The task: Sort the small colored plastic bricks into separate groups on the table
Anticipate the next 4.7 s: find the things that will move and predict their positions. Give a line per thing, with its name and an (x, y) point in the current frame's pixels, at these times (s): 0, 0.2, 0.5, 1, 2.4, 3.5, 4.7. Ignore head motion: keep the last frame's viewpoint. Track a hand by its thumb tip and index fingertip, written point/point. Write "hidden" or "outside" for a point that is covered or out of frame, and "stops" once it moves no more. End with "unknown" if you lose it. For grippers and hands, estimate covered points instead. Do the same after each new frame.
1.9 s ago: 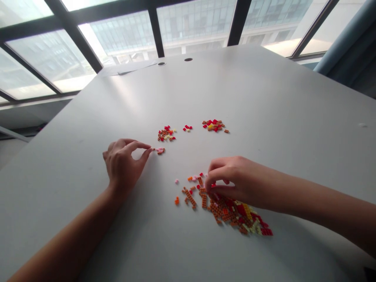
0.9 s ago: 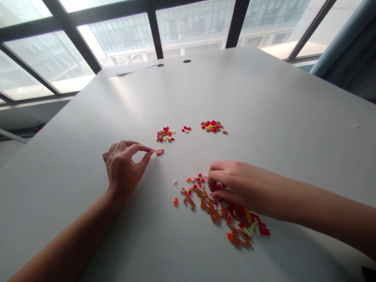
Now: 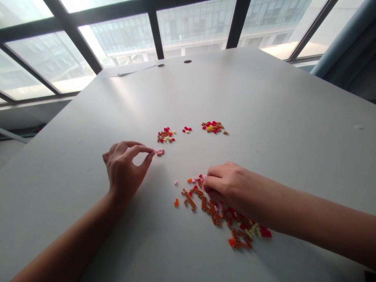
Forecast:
small brown brick: (204, 186) (198, 185) (191, 186) (191, 183) (176, 167) (155, 152) (153, 151)
left hand: (152, 150)/(150, 153) (176, 171)/(173, 174) (190, 186)/(188, 186) (185, 181)/(186, 185) (170, 168)/(170, 170) (154, 154)/(150, 153) (157, 155)/(153, 158)
right hand: (217, 189)/(218, 201) (201, 182)/(198, 187) (197, 188)/(193, 191) (197, 182)/(202, 182) (196, 176)/(188, 176) (213, 164)/(205, 167) (218, 201)/(209, 218)

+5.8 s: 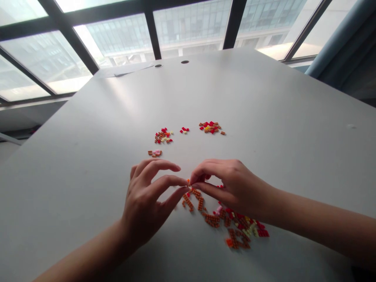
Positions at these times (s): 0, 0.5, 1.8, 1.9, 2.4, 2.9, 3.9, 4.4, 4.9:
small brown brick: (190, 185) (188, 181) (188, 186) (179, 175) (151, 154) (150, 151) hidden hidden hidden
left hand: (186, 182)/(185, 185) (181, 180)/(181, 183) (184, 183)/(185, 185) (173, 172)/(174, 176) (149, 153)/(150, 153) (148, 151)/(149, 149) (169, 169)/(175, 168) (200, 208)/(202, 214) (189, 202)/(186, 189)
right hand: (194, 185)/(191, 186) (194, 180)/(189, 177) (191, 188)/(191, 189) (194, 184)/(193, 185) (204, 172)/(202, 175) (206, 168)/(204, 172) (221, 217)/(216, 220) (228, 219)/(224, 222) (229, 197)/(221, 197)

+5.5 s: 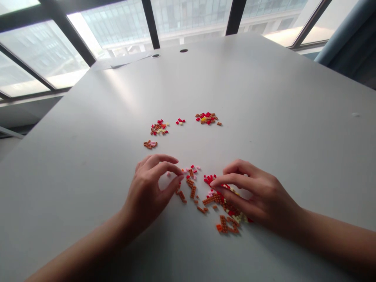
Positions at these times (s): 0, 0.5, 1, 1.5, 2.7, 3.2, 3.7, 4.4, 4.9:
small brown brick: (182, 176) (145, 147) hidden hidden hidden hidden hidden hidden hidden
thin brown brick: hidden hidden hidden hidden hidden (218, 192) (204, 202) (176, 166) (145, 148)
left hand: (178, 173)/(179, 177) (142, 147)/(143, 148) (148, 153)/(150, 155) (152, 156)/(154, 158) (153, 158)/(156, 160) (156, 159)/(159, 162) (203, 203)/(202, 203) (171, 167)/(172, 170) (142, 149)/(141, 150)
right hand: (222, 187)/(213, 187) (223, 186)/(215, 187) (233, 181)/(228, 186) (234, 189)/(223, 190) (227, 186)/(221, 188) (224, 186)/(221, 189) (212, 196)/(211, 199) (222, 171)/(216, 173) (225, 178)/(223, 182)

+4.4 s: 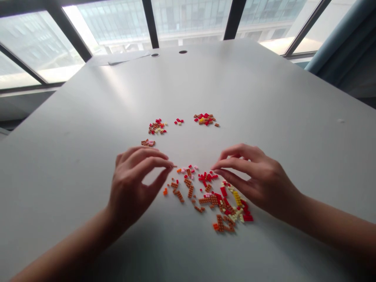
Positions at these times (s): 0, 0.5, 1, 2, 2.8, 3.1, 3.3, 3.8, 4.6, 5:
thin brown brick: (175, 166) (143, 148) (141, 146) (142, 147) (142, 147) hidden hidden hidden hidden hidden
small red brick: hidden hidden hidden hidden hidden hidden (204, 174) (205, 175) (199, 184) (195, 186)
left hand: (169, 167)/(170, 169) (139, 148)/(138, 149) (137, 147)/(136, 148) (137, 147)/(137, 149) (138, 148)/(138, 149) (143, 149)/(143, 152) (154, 157)/(155, 159) (180, 177)/(181, 179) (189, 183)/(190, 185) (190, 184)/(191, 187)
right hand: (220, 171)/(214, 173) (222, 179)/(220, 183) (215, 173)/(206, 174) (215, 179)/(216, 180) (208, 175)/(202, 180) (213, 174)/(206, 177) (213, 175)/(207, 177) (208, 173)/(205, 176) (204, 185)/(201, 186) (201, 186)/(200, 187)

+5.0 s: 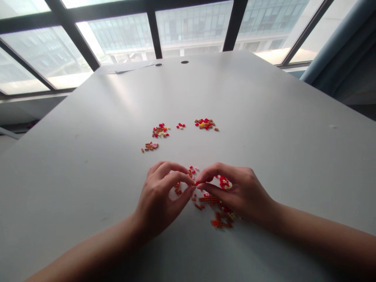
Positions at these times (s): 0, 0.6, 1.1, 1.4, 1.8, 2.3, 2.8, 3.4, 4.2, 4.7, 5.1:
small red brick: (196, 184) (194, 185) (160, 153) (148, 147) (148, 147) hidden hidden hidden hidden hidden hidden
small red brick: hidden hidden hidden (201, 177) (212, 175) (199, 190) (146, 149) hidden hidden hidden hidden
small red brick: hidden hidden hidden hidden hidden hidden hidden (204, 178) (197, 185) (144, 145) (144, 145)
left hand: (191, 183)/(193, 185) (190, 182)/(192, 185) (159, 155)/(160, 157) (146, 148)/(144, 150) (147, 147)/(145, 148) (196, 188)/(196, 190) (143, 148)/(142, 150) (180, 174)/(184, 176) (191, 182)/(192, 186) (139, 145)/(139, 146) (155, 154)/(158, 154)
right hand: (202, 184)/(201, 185) (204, 185)/(198, 189) (210, 169)/(204, 172) (206, 174)/(203, 178) (220, 176)/(217, 179) (205, 188)/(205, 192) (207, 180)/(207, 184) (207, 177)/(206, 181) (202, 183)/(198, 186) (222, 206)/(223, 213) (219, 199)/(223, 205)

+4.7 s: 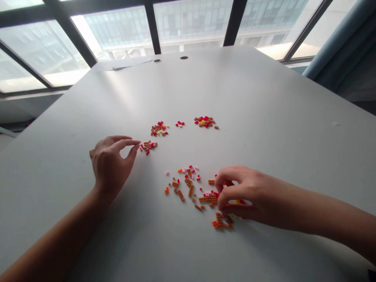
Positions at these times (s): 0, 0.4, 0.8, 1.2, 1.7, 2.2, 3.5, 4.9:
small brown brick: hidden (217, 202) (207, 191) (200, 196) (148, 146) (150, 146) hidden hidden
small brown brick: hidden hidden hidden hidden hidden (224, 228) (198, 197) (146, 146)
left hand: (136, 144)/(137, 145) (154, 153)/(156, 153) (191, 185)/(192, 187) (197, 193)/(195, 196) (145, 146)/(145, 148) (148, 149)/(149, 149) (195, 195)/(195, 197) (143, 146)/(142, 148)
right hand: (222, 206)/(223, 213) (219, 199)/(223, 205) (212, 189)/(207, 193) (208, 195)/(209, 198) (231, 216)/(232, 223) (228, 224)/(226, 226) (204, 197)/(201, 200) (230, 179)/(225, 180)

